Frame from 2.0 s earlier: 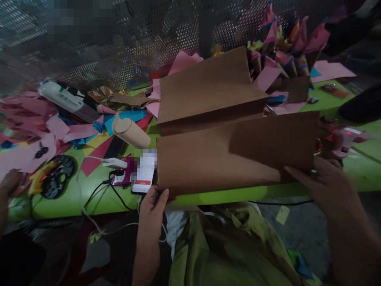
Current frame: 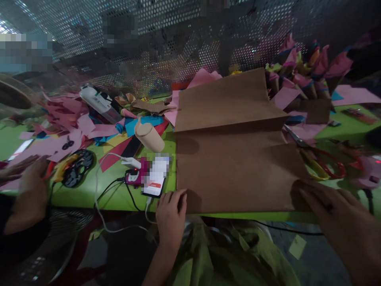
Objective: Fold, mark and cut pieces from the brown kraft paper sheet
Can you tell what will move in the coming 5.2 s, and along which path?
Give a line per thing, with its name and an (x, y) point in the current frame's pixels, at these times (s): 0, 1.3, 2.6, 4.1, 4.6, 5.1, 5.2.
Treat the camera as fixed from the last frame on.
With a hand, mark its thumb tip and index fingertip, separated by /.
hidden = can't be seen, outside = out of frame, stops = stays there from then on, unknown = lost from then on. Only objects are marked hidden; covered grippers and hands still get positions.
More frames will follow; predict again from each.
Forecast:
brown kraft paper sheet: (232, 143) (220, 141) (224, 137) (222, 139) (219, 139) (220, 137) (222, 136)
left hand: (182, 195)/(186, 191) (213, 202)/(218, 178) (228, 190)/(230, 174) (260, 201)/(269, 183) (260, 203)/(266, 183) (258, 199)/(267, 184) (258, 199)/(270, 184)
right hand: (304, 191)/(298, 186) (297, 192)/(288, 177) (300, 208)/(292, 189) (296, 198)/(286, 178) (303, 176)/(300, 156) (330, 193)/(319, 190) (325, 191)/(317, 194)

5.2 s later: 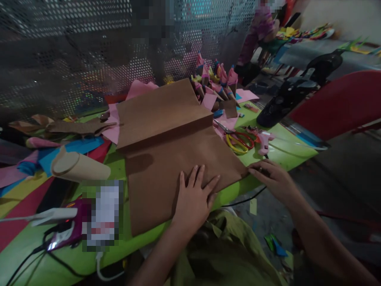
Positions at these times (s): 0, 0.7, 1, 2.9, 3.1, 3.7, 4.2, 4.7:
left hand: (215, 193)/(219, 176) (216, 193)/(219, 177) (216, 193)/(220, 178) (177, 223)/(173, 203) (176, 223)/(176, 206) (185, 206)/(178, 193) (191, 206)/(192, 185) (187, 206)/(192, 185)
right hand: (249, 168)/(247, 171) (242, 169)/(247, 172) (238, 183)/(231, 175) (216, 203)/(196, 200) (216, 203)/(197, 201) (207, 205)/(198, 199) (218, 201)/(205, 188) (240, 191)/(233, 176)

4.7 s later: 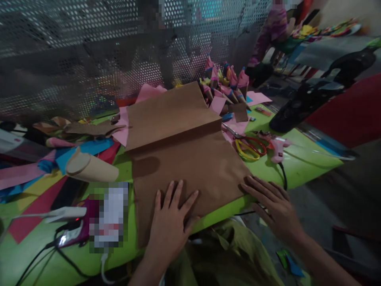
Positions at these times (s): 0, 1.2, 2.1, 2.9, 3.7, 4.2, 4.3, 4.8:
left hand: (192, 212)/(198, 191) (193, 212)/(197, 190) (199, 217)/(199, 192) (198, 217)/(203, 198) (198, 211)/(202, 194) (198, 207)/(199, 193) (197, 204)/(197, 191) (200, 208)/(196, 185)
right hand: (250, 200)/(243, 184) (251, 177)/(261, 189) (231, 201)/(219, 186) (232, 203)/(221, 186) (229, 198)/(217, 186) (233, 200)/(219, 187) (235, 200)/(220, 188) (229, 203)/(216, 188)

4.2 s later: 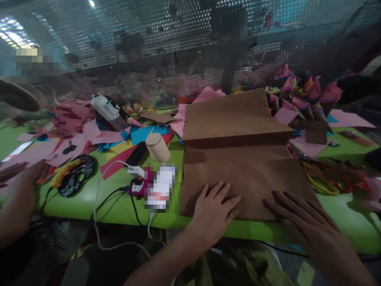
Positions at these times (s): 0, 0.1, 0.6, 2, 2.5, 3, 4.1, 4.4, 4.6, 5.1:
brown kraft paper sheet: (236, 153) (236, 153) (233, 152) (229, 151) (228, 150) (227, 153) (228, 151) (230, 147) (233, 146) (236, 143)
left hand: (238, 210)/(240, 198) (237, 208)/(238, 196) (239, 213)/(239, 189) (230, 208)/(232, 187) (262, 214)/(269, 194) (261, 215)/(269, 196) (265, 214)/(268, 194) (265, 213)/(267, 193) (266, 212)/(268, 194) (267, 211)/(279, 197)
right hand: (283, 223)/(268, 201) (285, 225)/(269, 203) (274, 224)/(263, 202) (280, 231)/(270, 206) (316, 189)/(293, 180) (293, 131)/(280, 128) outside outside outside outside

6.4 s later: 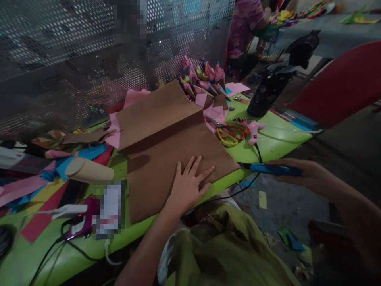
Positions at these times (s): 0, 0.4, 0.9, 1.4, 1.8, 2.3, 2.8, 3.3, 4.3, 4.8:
brown kraft paper sheet: (168, 140) (169, 140) (169, 140) (170, 140) (170, 141) (171, 141) (170, 140) (170, 141) (168, 147) (169, 150)
blue utility knife: (272, 169) (273, 172) (269, 180) (261, 185) (252, 191) (240, 195) (242, 197) (234, 202) (213, 211) (205, 216)
left hand: (208, 183)/(214, 167) (209, 184)/(214, 168) (210, 183)/(214, 168) (212, 183)/(215, 168) (212, 183)/(215, 167) (206, 179)/(212, 164) (197, 189)/(201, 174) (197, 189)/(201, 173) (182, 195)/(183, 176) (180, 193)/(181, 176)
right hand: (275, 177)/(265, 165) (275, 180)/(265, 168) (270, 187)/(260, 173) (260, 193)/(251, 179) (252, 199)/(243, 183) (241, 203)/(233, 189) (243, 206)/(236, 190) (232, 211)/(225, 195) (215, 221)/(209, 204) (207, 226)/(200, 209)

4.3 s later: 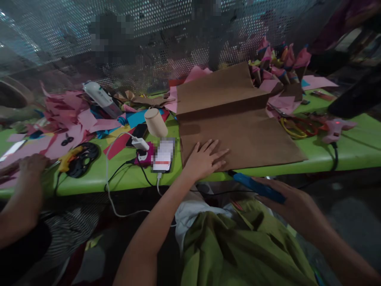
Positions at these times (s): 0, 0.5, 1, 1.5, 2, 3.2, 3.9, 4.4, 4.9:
blue utility knife: (257, 186) (247, 188) (249, 189) (237, 189) (228, 189) (220, 191) (249, 190) (296, 78) (275, 89)
left hand: (224, 164)/(228, 150) (223, 162)/(226, 149) (214, 164)/(217, 150) (214, 163)/(217, 149) unknown
right hand: (259, 194)/(251, 180) (248, 195)/(241, 182) (249, 196)/(242, 182) (239, 196)/(231, 183) (231, 197)/(223, 183) (222, 198)/(215, 185) (249, 199)/(243, 181) (307, 73)/(313, 80) (276, 93)/(278, 89)

